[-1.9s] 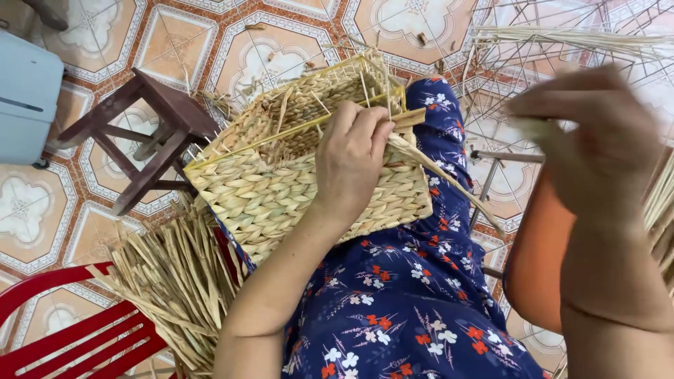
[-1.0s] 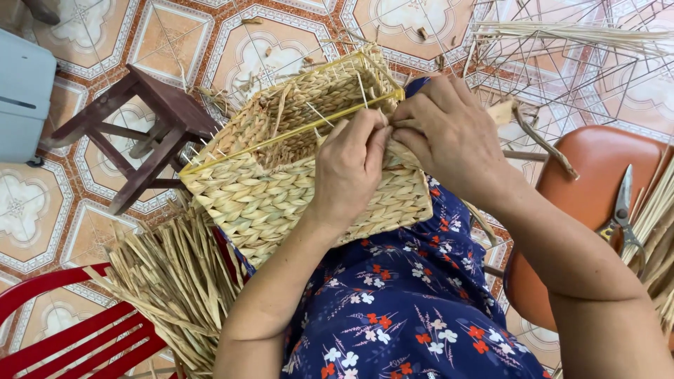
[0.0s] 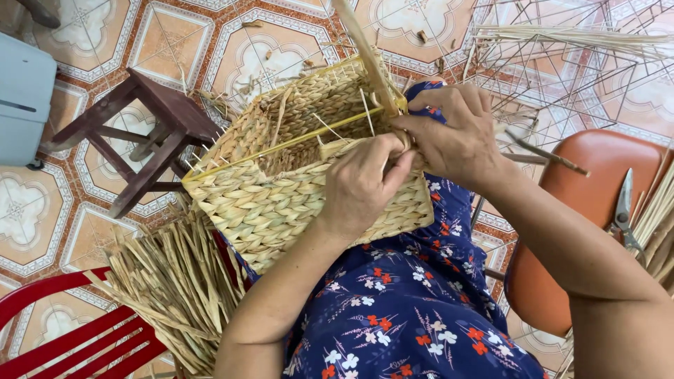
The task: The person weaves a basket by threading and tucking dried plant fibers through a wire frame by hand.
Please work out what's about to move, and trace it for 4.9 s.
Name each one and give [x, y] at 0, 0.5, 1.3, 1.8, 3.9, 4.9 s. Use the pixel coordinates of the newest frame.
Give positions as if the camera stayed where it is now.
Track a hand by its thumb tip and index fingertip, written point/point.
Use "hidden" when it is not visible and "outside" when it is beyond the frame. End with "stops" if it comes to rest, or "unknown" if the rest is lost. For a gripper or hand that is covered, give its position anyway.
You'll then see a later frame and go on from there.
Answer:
woven basket on yellow wire frame: [305, 168] [302, 168] [308, 166] [303, 165] [358, 102] [351, 136]
tan dried fiber strand: [521, 158] [439, 154] [452, 150] [444, 151] [511, 32] [362, 123]
pale dried fiber strand: [363, 47] [339, 111] [509, 77] [414, 119] [290, 155] [293, 209]
left hand: [416, 159]/[401, 157] [398, 127]/[394, 123] [391, 139]/[406, 113] [391, 132]/[401, 106] [182, 95]/[179, 99] [231, 158]/[226, 148]
right hand: [402, 138]/[402, 124] [410, 107]/[414, 97] [504, 83]/[500, 80] [427, 131]/[419, 135] [491, 60]/[502, 32] [466, 128]/[483, 107]

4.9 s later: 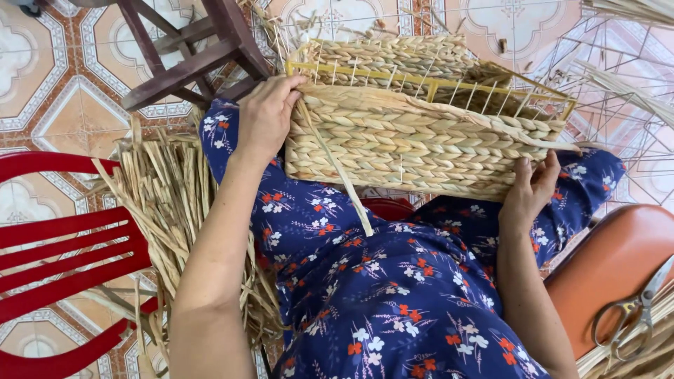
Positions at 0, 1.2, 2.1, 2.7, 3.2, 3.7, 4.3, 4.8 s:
tan dried fiber strand: [448, 113] [435, 68] [483, 137] [480, 158] [387, 113] [497, 130] [408, 13] [386, 79]
pale dried fiber strand: [339, 168] [336, 167] [336, 90] [381, 42] [370, 88] [377, 90] [356, 100] [370, 136]
left hand: [301, 92]/[301, 80] [304, 75]/[307, 74] [319, 70]/[327, 70] [328, 74]/[330, 79] [327, 71]/[335, 76] [345, 76]/[346, 69] [338, 72]/[341, 64] [352, 82]/[359, 73]
right hand: [524, 159]/[548, 145] [348, 79]/[336, 78] [351, 134]/[342, 120] [333, 92]/[337, 84] [392, 104]/[403, 99] [395, 105]/[403, 102] [362, 86]/[360, 85] [413, 74]/[415, 63]

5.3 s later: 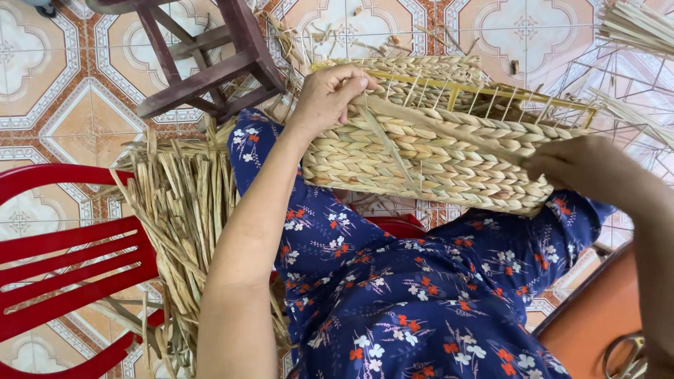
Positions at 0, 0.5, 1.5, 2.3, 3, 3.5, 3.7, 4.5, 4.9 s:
tan dried fiber strand: [448, 128] [398, 128] [545, 218] [536, 213] [495, 89] [454, 119] [452, 121] [552, 163] [551, 178]
pale dried fiber strand: [388, 145] hidden hidden [410, 110] [404, 118] [412, 134] [416, 130] [424, 98] [430, 106]
left hand: [367, 83]/[375, 89] [363, 80]/[360, 73] [382, 90]/[382, 93] [372, 87]/[378, 72] [393, 93]/[394, 93] [403, 104]/[413, 102] [401, 97]/[404, 103] [416, 101]/[411, 102] [415, 100]/[414, 101]
right hand: [532, 158]/[531, 163] [401, 163]/[383, 145] [385, 111]/[386, 105] [416, 139]/[429, 131] [409, 105]/[408, 97] [448, 125]/[465, 106] [449, 137]/[463, 134] [432, 104]/[430, 98] [431, 111]/[436, 98]

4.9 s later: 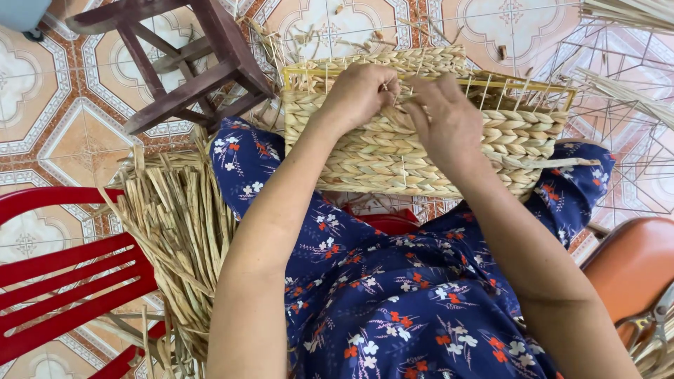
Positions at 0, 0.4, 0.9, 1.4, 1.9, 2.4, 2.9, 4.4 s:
woven basket on yellow wire frame: [421, 126] [421, 125] [410, 128] [398, 119] [415, 127] [415, 127] [419, 121] [417, 119]
tan dried fiber strand: [516, 161] [524, 162] [376, 166] [376, 166] [376, 166] [376, 166] [452, 186] [438, 102]
long greenish dried fiber strand: hidden hidden hidden [156, 197] [169, 137] [481, 147] hidden [599, 187]
left hand: [390, 94]/[389, 95] [401, 90]/[401, 94] [219, 150]/[209, 133] [182, 212]/[178, 210] [162, 146]/[175, 152] [389, 184]/[384, 172] [382, 101]/[382, 90] [393, 96]/[396, 92]
right hand: [403, 104]/[407, 90] [429, 114]/[440, 112] [471, 158]/[475, 154] [471, 180]/[466, 168] [398, 152]/[386, 140] [570, 110]/[558, 111] [648, 150]/[644, 151] [441, 113]/[443, 110]

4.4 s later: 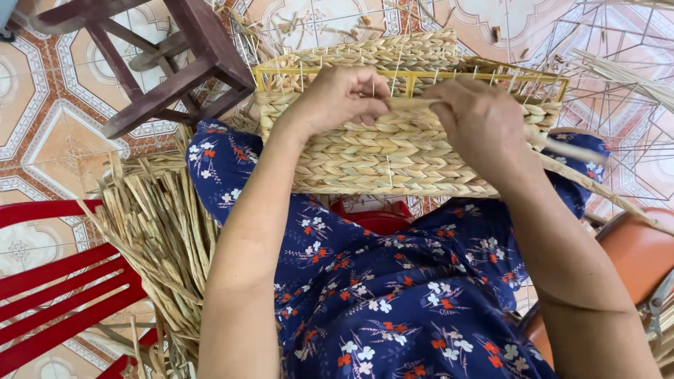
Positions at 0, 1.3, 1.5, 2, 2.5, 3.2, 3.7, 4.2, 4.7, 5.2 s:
tan dried fiber strand: [421, 103] [435, 106] [437, 108] [529, 135] [523, 140] [459, 127] [459, 126] [453, 126] [458, 132] [469, 137]
long greenish dried fiber strand: [590, 184] [494, 201] [495, 200] [558, 172] [440, 41] [379, 62] [365, 41] [353, 53] [326, 58] [477, 68]
left hand: [378, 96]/[382, 92] [402, 92]/[405, 95] [397, 91]/[398, 99] [391, 82]/[389, 72] [408, 107]/[393, 113] [395, 103]/[391, 111] [394, 105]/[394, 97] [395, 105]/[394, 100] [392, 108]/[391, 100] [389, 106]/[389, 94]
right hand: [428, 112]/[430, 108] [443, 120]/[452, 103] [450, 122]/[462, 117] [422, 125]/[422, 99] [420, 89]/[445, 70] [402, 83]/[393, 80] [405, 92]/[399, 98] [403, 90]/[393, 88] [411, 83]/[397, 82] [488, 57]/[489, 67]

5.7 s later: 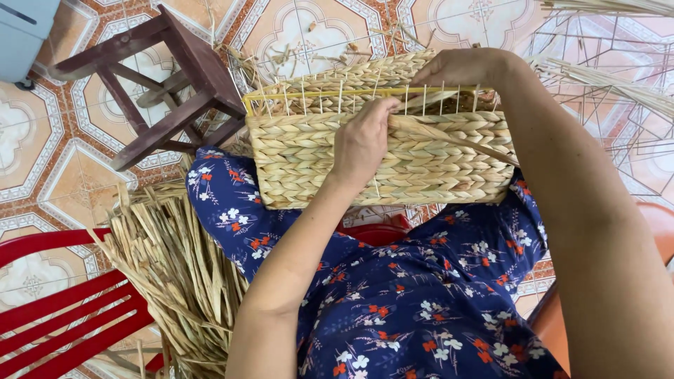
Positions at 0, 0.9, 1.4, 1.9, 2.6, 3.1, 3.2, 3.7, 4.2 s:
tan dried fiber strand: [453, 139] [464, 149] [468, 148] [466, 151] [486, 115] [496, 67] [455, 35] [453, 108] [434, 126]
long greenish dried fiber strand: [447, 79] [408, 97] [400, 105] [498, 144] [482, 141] [550, 175] [551, 175] [548, 173] [556, 180]
left hand: [392, 109]/[397, 100] [397, 118]/[393, 118] [366, 112]/[368, 90] [365, 123]/[372, 106] [398, 123]/[409, 109] [388, 98]/[389, 94] [388, 95]/[390, 96] [396, 103]/[401, 108] [406, 91]/[409, 89]
right hand: [420, 78]/[413, 77] [428, 111]/[414, 90] [410, 104]/[418, 97] [614, 184]/[609, 172] [483, 127]/[486, 119] [402, 111]/[406, 99] [400, 110]/[406, 106] [437, 115]/[448, 89] [445, 145]/[456, 131]

